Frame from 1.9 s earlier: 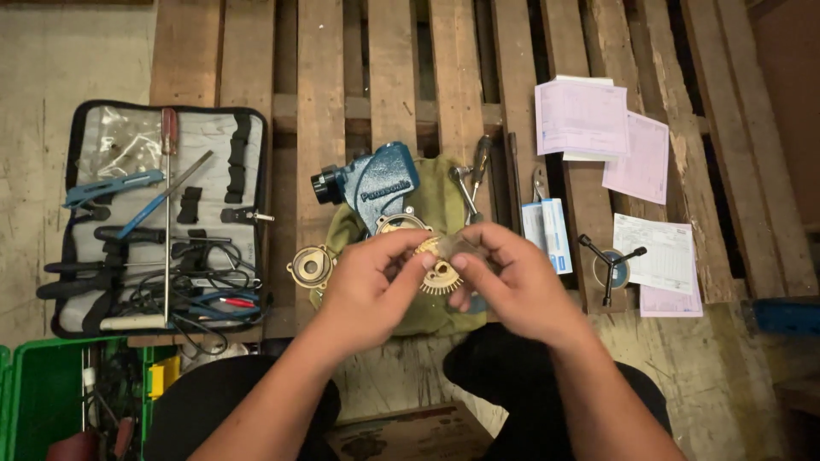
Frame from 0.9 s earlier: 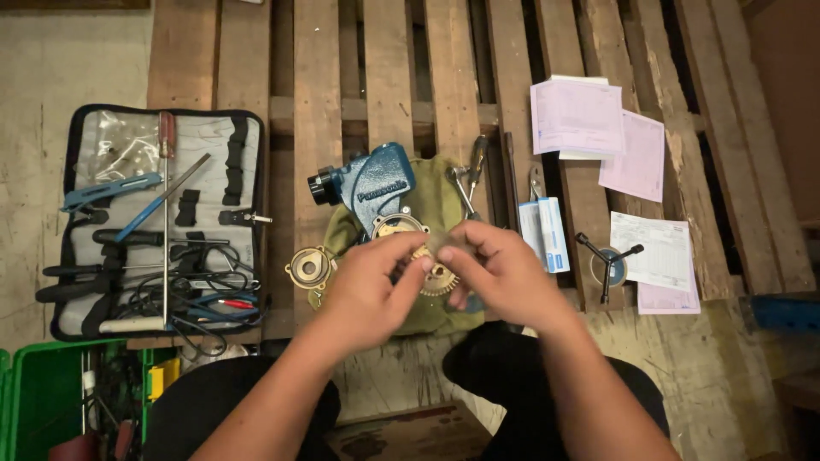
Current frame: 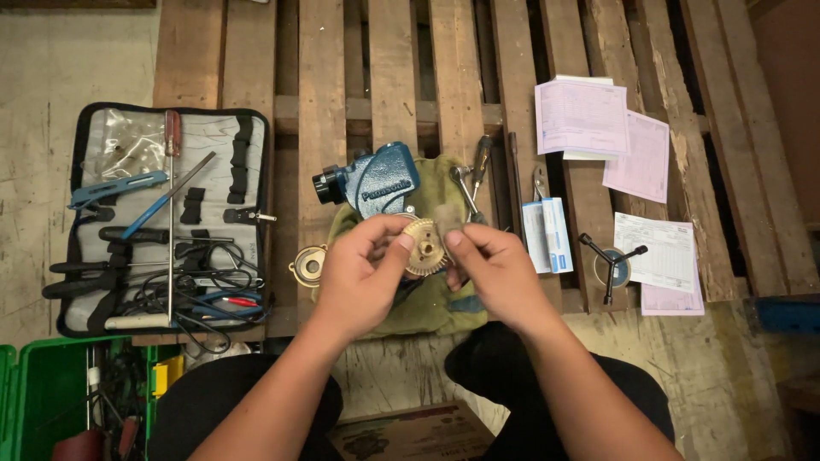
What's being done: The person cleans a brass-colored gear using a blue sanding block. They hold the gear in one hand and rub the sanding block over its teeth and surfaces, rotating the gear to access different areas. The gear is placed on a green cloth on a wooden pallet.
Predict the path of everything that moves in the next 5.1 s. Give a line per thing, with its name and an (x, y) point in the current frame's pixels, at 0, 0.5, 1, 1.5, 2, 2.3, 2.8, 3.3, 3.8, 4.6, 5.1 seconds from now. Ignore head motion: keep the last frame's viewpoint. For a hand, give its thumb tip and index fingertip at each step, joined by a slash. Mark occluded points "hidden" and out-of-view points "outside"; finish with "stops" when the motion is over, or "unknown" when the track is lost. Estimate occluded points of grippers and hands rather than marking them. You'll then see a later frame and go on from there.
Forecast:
brass toothed gear: (424, 247) (370, 222) (362, 235) (386, 240) (415, 256) (421, 274) (422, 259) (411, 256) (405, 252) (426, 271) (444, 254)
blue sanding piece: (466, 305) (466, 305) (466, 305) (456, 310) (492, 292) hidden hidden (377, 273) hidden (479, 275) (544, 257)
worn gray sandpaper scrap: (448, 223) (461, 300) (435, 302) (412, 304) stops
left hand: (407, 236)/(420, 224) (353, 210)/(365, 204) (355, 212)/(364, 219) (376, 223)/(383, 222) (405, 238)/(432, 224) (415, 249)/(431, 250) (409, 252)/(430, 225) (400, 237)/(422, 230) (387, 229)/(411, 221) (431, 246)/(444, 242) (430, 247)/(432, 229)
right hand: (448, 231)/(445, 262) (477, 301)/(478, 308) (416, 311)/(427, 305) (456, 314)/(465, 292) (503, 264)/(513, 272) (436, 297)/(446, 301) (435, 299)/(425, 270) (416, 315)/(441, 237) (401, 320)/(423, 239) (437, 263)/(438, 243) (461, 247)/(458, 247)

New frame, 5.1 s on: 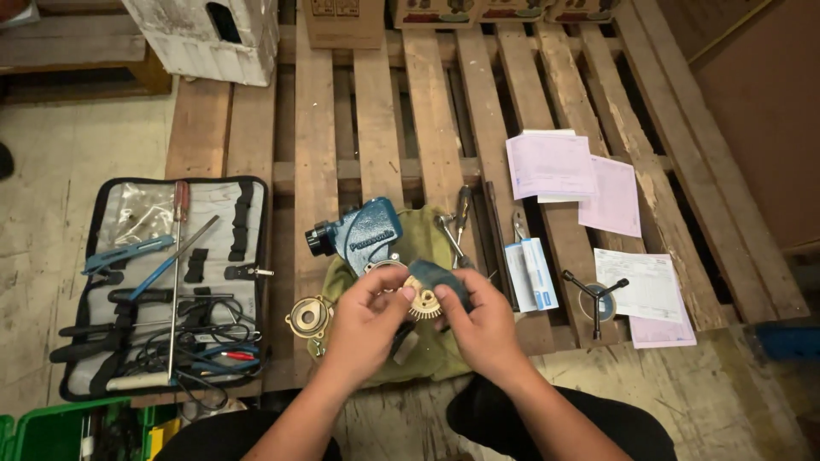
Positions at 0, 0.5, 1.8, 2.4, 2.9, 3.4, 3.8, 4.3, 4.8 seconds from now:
brass toothed gear: (424, 296) (430, 303) (428, 304) (427, 309) (423, 313) (430, 300) (436, 302) (422, 314) (405, 318)
blue sanding piece: (438, 278) (436, 271) (425, 266) (418, 276) (423, 290) (489, 237) (498, 267) (443, 283) (412, 284)
left hand: (410, 290)/(412, 274) (420, 304)/(428, 297) (418, 303)/(419, 300) (416, 306)/(417, 313) (410, 309)/(402, 324) (414, 298)/(420, 291) (420, 305)/(424, 289) (407, 293)/(414, 309) (386, 297)/(407, 311)
right hand: (439, 288)/(437, 289) (439, 283)/(435, 302) (433, 279)/(434, 299) (428, 283)/(438, 309) (427, 292)/(430, 316) (507, 242)/(497, 269) (501, 269)/(501, 267) (439, 286)/(434, 293) (408, 294)/(422, 312)

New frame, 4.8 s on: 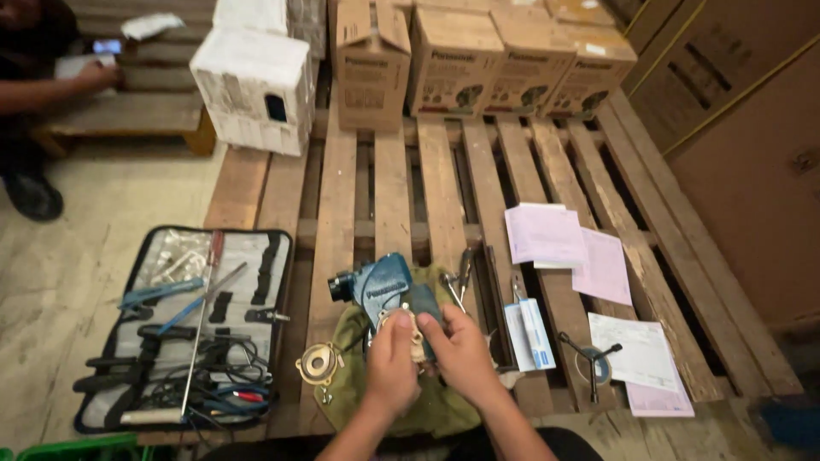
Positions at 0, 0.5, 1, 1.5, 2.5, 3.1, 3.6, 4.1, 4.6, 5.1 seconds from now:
blue sanding piece: (424, 307) (427, 314) (430, 315) (425, 310) (480, 298) (427, 321) (429, 333) (430, 321) (428, 314) (425, 323)
left hand: (402, 318)/(418, 333) (403, 319)/(409, 342) (416, 321)/(422, 351) (411, 325)/(411, 353) (387, 312)/(395, 347) (401, 322)/(416, 344) (396, 325)/(417, 341) (413, 332)/(424, 340) (415, 337)/(420, 342) (401, 324)/(408, 342)
right hand: (421, 316)/(431, 333) (419, 321)/(417, 325) (422, 325)/(419, 335) (425, 322)/(418, 336) (475, 295)/(463, 305) (428, 320)/(421, 323) (418, 331)/(418, 324) (428, 322)/(425, 324) (434, 321)/(429, 325) (424, 334)/(418, 328)

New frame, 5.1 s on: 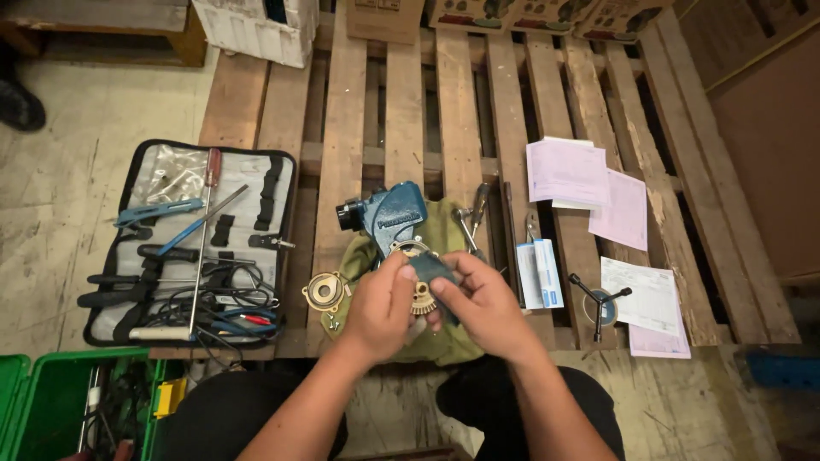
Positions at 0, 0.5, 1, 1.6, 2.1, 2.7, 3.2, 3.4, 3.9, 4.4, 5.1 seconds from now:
brass toothed gear: (422, 291) (429, 296) (428, 296) (426, 293) (431, 293) (419, 274) (421, 288) (420, 290) (424, 296) stops
blue sanding piece: (433, 270) (434, 264) (436, 271) (440, 279) (440, 266) (465, 264) (444, 264) (439, 265) stops
left hand: (408, 270)/(414, 289) (418, 281)/(421, 292) (423, 285)/(426, 287) (425, 283)/(433, 298) (417, 282)/(423, 294) (402, 270)/(419, 279) (416, 270)/(423, 292) (412, 266)/(417, 297) (420, 271)/(415, 294) stops
right hand: (432, 281)/(426, 274) (436, 271)/(431, 274) (436, 278)/(431, 277) (436, 284)/(429, 279) (443, 263)/(439, 276) (466, 265)/(468, 262) (441, 273)/(437, 270) (435, 278)/(432, 271) (437, 281)/(429, 280) (435, 281)/(435, 285) (435, 282)/(433, 287)

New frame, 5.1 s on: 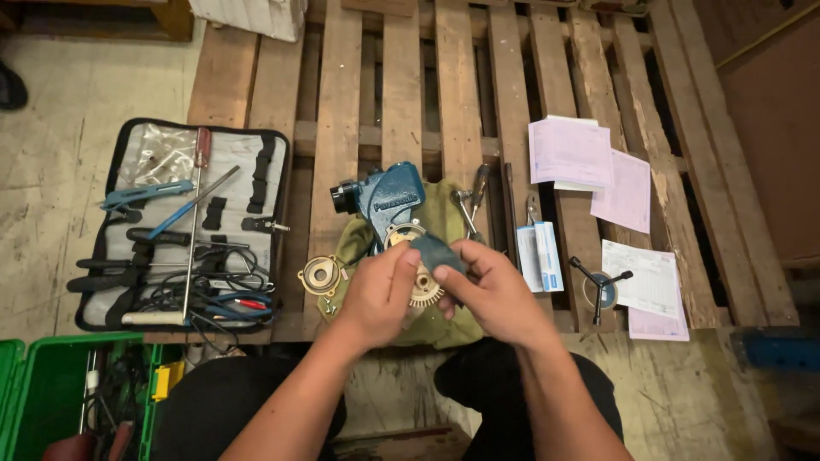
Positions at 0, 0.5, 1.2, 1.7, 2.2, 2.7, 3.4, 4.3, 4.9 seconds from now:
brass toothed gear: (422, 282) (426, 287) (414, 267) (419, 263) (424, 268) (416, 268) (396, 274) (351, 264) (366, 262)
blue sanding piece: (438, 255) (435, 245) (467, 242) (444, 255) (446, 250) (440, 257) (390, 274) (347, 249) (372, 260)
left hand: (415, 254)/(408, 283) (421, 261)/(417, 287) (398, 245)/(410, 277) (405, 247)/(423, 271) (415, 260)/(429, 274) (405, 248)/(429, 219) (370, 234)/(428, 221) (291, 227)/(390, 215) (301, 222)/(394, 200)
right hand: (434, 267)/(431, 272) (433, 261)/(432, 271) (470, 247)/(464, 250) (443, 254)/(448, 254) (447, 251)/(443, 254) (441, 255)/(433, 268) (406, 287)/(408, 268) (330, 352)/(359, 260) (381, 303)/(385, 272)

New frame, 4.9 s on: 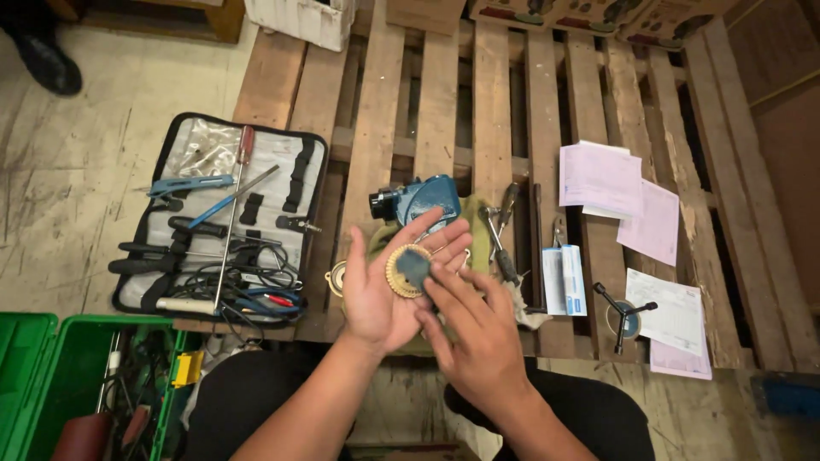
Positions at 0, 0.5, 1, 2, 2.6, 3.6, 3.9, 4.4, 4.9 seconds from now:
brass toothed gear: (410, 270) (425, 264) (458, 275) (471, 308) (476, 308) (479, 315) (475, 313) (473, 313) (470, 309)
blue sanding piece: (415, 269) (522, 250) (514, 252) (474, 294) (487, 285) (481, 280) (474, 275) (472, 283) (478, 288)
left hand: (351, 226)/(442, 212) (436, 252)/(433, 229) (435, 267)/(458, 238) (463, 303)/(479, 281) (467, 298)/(475, 279) (472, 308)/(470, 303) (468, 306)/(465, 305) (468, 303)/(463, 304) (464, 297)/(469, 291)
right hand: (420, 312)/(428, 281) (545, 263)/(537, 260) (533, 261)/(524, 262) (492, 297)/(500, 285) (488, 293)/(483, 283) (486, 288)/(484, 292) (480, 286)/(480, 289) (482, 290)/(480, 288) (469, 297)/(467, 284)

